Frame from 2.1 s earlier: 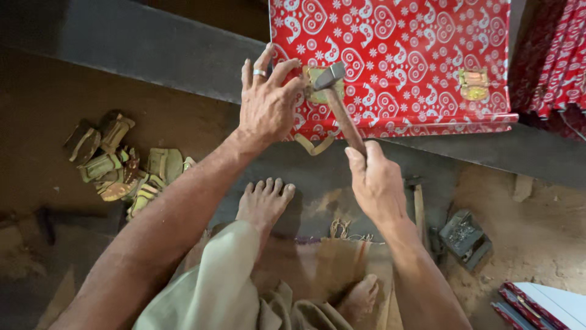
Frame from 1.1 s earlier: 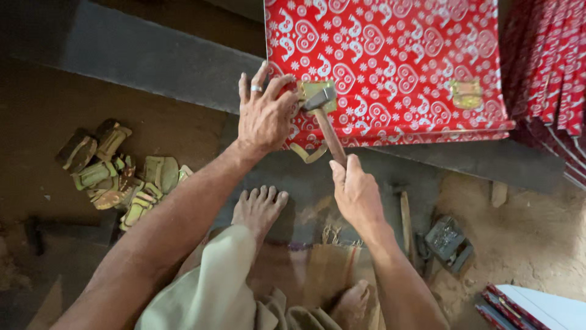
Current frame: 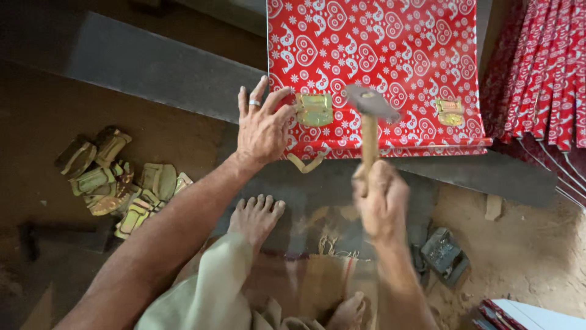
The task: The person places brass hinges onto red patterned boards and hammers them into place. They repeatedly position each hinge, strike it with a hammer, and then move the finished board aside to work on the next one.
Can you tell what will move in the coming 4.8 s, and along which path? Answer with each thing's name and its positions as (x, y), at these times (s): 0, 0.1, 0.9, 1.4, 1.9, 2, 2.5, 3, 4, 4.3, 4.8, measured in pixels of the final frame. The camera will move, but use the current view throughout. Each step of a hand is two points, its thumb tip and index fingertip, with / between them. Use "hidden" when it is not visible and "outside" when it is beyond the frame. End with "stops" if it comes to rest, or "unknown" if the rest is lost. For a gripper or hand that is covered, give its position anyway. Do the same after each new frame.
red patterned board: (375, 75) (376, 76) (380, 55) (377, 73) (360, 89) (363, 86) (378, 80) (409, 100) (360, 106) (360, 106) (359, 111)
large wooden-handled hammer: (370, 142) (397, 142) (337, 144) (436, 168) (556, 209) (508, 210) (341, 286) (341, 286) (335, 286) (341, 274) (369, 167)
brass hinge plate: (315, 109) (315, 110) (317, 106) (319, 110) (316, 111) (318, 112) (316, 110) (363, 78) (302, 132) stops
left hand: (287, 122)/(295, 109) (286, 123)/(296, 108) (287, 126)/(296, 110) (296, 123)/(297, 105) (313, 106)/(312, 92) (313, 105)/(314, 96) (289, 150)/(317, 126) (324, 123)/(349, 103) (291, 175)/(317, 151) (288, 173)/(310, 155) (275, 174)/(307, 148)
right hand: (378, 169)/(365, 182) (400, 179)/(381, 182) (339, 164)/(344, 170) (396, 183)/(395, 194) (488, 184)/(472, 193) (438, 199)/(428, 211) (353, 272)/(350, 264) (319, 200)/(320, 204) (340, 269)/(342, 257) (348, 293)/(359, 290) (371, 201)/(373, 206)

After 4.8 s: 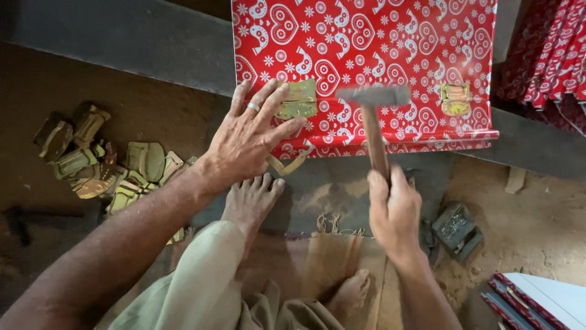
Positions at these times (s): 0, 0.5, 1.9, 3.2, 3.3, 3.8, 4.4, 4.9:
red patterned board: (363, 73) (363, 71) (369, 27) (377, 48) (393, 49) (458, 38) (450, 42) (377, 59)
large wooden-handled hammer: (375, 139) (360, 104) (459, 206) (339, 264) (339, 264) (339, 264) (339, 264) (342, 251)
brass hinge plate: (298, 99) (298, 99) (298, 97) (320, 82) (340, 68) hidden hidden (314, 99)
left hand: (269, 150)/(303, 120) (269, 148)/(302, 120) (272, 147)/(303, 115) (315, 137)/(320, 116) (332, 142)/(339, 114) (408, 105)/(438, 73) (382, 124)/(409, 81) (298, 149)/(311, 131)
right hand: (375, 178)/(377, 183) (355, 138)/(365, 143) (514, 188)/(487, 169) (364, 258)/(356, 250) (356, 249)/(351, 242) (323, 121)/(324, 127) (324, 108)/(327, 98) (352, 270)/(362, 270)

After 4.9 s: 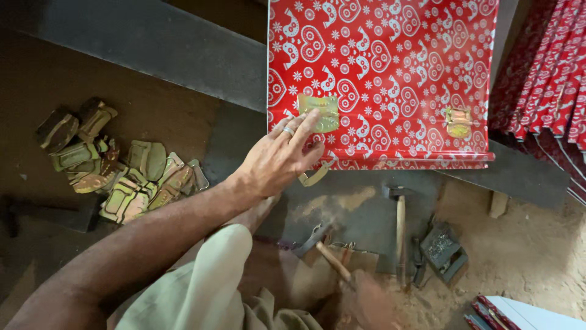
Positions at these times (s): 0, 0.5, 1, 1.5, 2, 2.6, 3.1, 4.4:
red patterned board: (381, 81) (385, 87) (384, 85) (386, 82) (386, 69) (388, 45) (388, 44) (393, 41)
large wooden-handled hammer: (335, 264) (365, 152) (329, 133) (335, 125) (369, 138) (348, 124) (405, 165) hidden
brass hinge plate: (320, 113) (316, 115) (315, 116) (317, 114) (318, 113) (321, 111) (323, 111) (295, 94)
left hand: (301, 160)/(315, 143) (301, 158)/(312, 144) (301, 164)/(311, 145) (301, 160)/(313, 143) (301, 160)/(313, 142) (300, 157)/(316, 137) (302, 159)/(319, 138) (321, 147)/(342, 130)
right hand: (344, 285)/(354, 286) (360, 189)/(364, 193) (338, 158)/(350, 164) (342, 154)/(350, 156) (335, 151)/(344, 155) (355, 154)/(355, 158) (392, 200)/(394, 213) (493, 162)/(477, 166)

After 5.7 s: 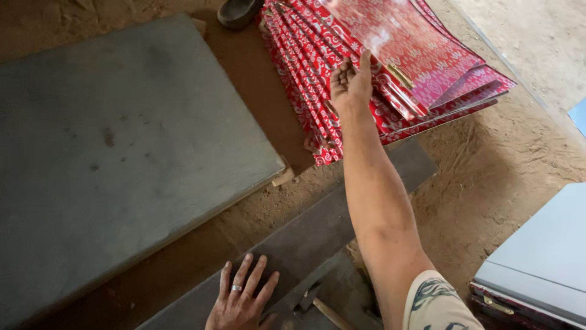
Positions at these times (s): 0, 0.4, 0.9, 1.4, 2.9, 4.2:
red patterned board: (403, 50) (416, 39) (416, 39) (416, 39) hidden hidden
left hand: (276, 320)/(276, 272) (273, 318)/(275, 272) (267, 311)/(276, 266) (262, 293)/(274, 267) (248, 293)/(255, 261) outside
right hand: (373, 41)/(352, 53) (371, 72)/(365, 81) (433, 278)/(429, 277) outside outside unknown

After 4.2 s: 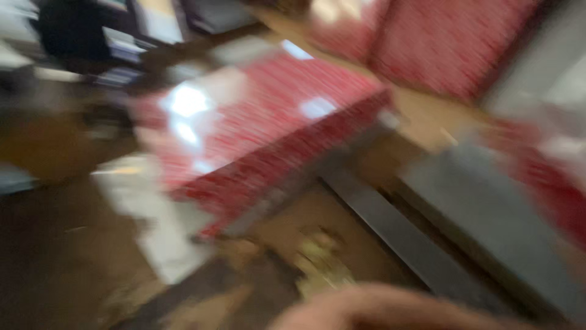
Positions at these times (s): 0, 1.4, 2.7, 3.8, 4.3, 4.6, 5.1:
red patterned board: (545, 174) (454, 268) (467, 292) stops
brass hinge plate: hidden hidden (324, 269) (328, 281) (325, 262) (386, 228) outside
left hand: outside (438, 315)/(441, 305) outside (325, 288)/(331, 274) (331, 253)/(319, 249) (394, 228)/(385, 222) outside
right hand: (384, 196)/(428, 190) outside outside unknown

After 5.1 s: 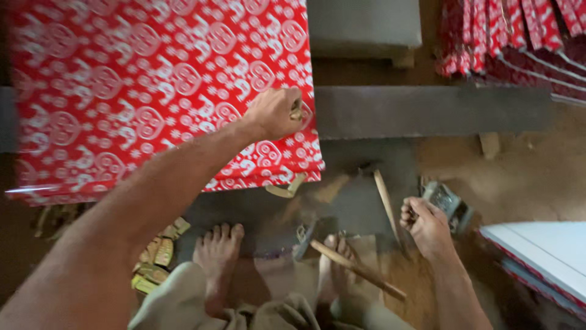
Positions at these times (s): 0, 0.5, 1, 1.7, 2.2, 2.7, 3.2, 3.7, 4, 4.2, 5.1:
small hammer with pale handle: (385, 204) (386, 205) (385, 197) (366, 191) (348, 197) (374, 216) (367, 223) stops
red patterned board: (165, 92) (165, 92) (165, 92) (165, 92) (165, 92) (165, 92) (165, 92) (165, 92) (165, 92) (165, 92) (176, 103)
brass hinge plate: (297, 110) (272, 132) (273, 128) (277, 129) (276, 130) (275, 132) (274, 134) (273, 134) (272, 134) (274, 134) (296, 78)
left hand: (299, 117)/(291, 106) (267, 153)/(263, 127) (289, 192)/(299, 144) (292, 195)/(302, 153) (291, 198)/(302, 155) (267, 154)/(263, 115) (264, 154)/(263, 130) (262, 154)/(262, 131) (266, 156)/(267, 124) (268, 187)/(267, 139) (252, 136)/(285, 87)
right hand: (417, 202)/(409, 203) (397, 203)/(393, 206) (379, 204)/(393, 204) (354, 198)/(356, 202) (342, 200)/(343, 205) (376, 217)/(380, 222) (386, 221)/(390, 221) (382, 217)/(385, 216) (383, 216)/(383, 213) (388, 218)/(383, 211) (320, 156)/(316, 155)

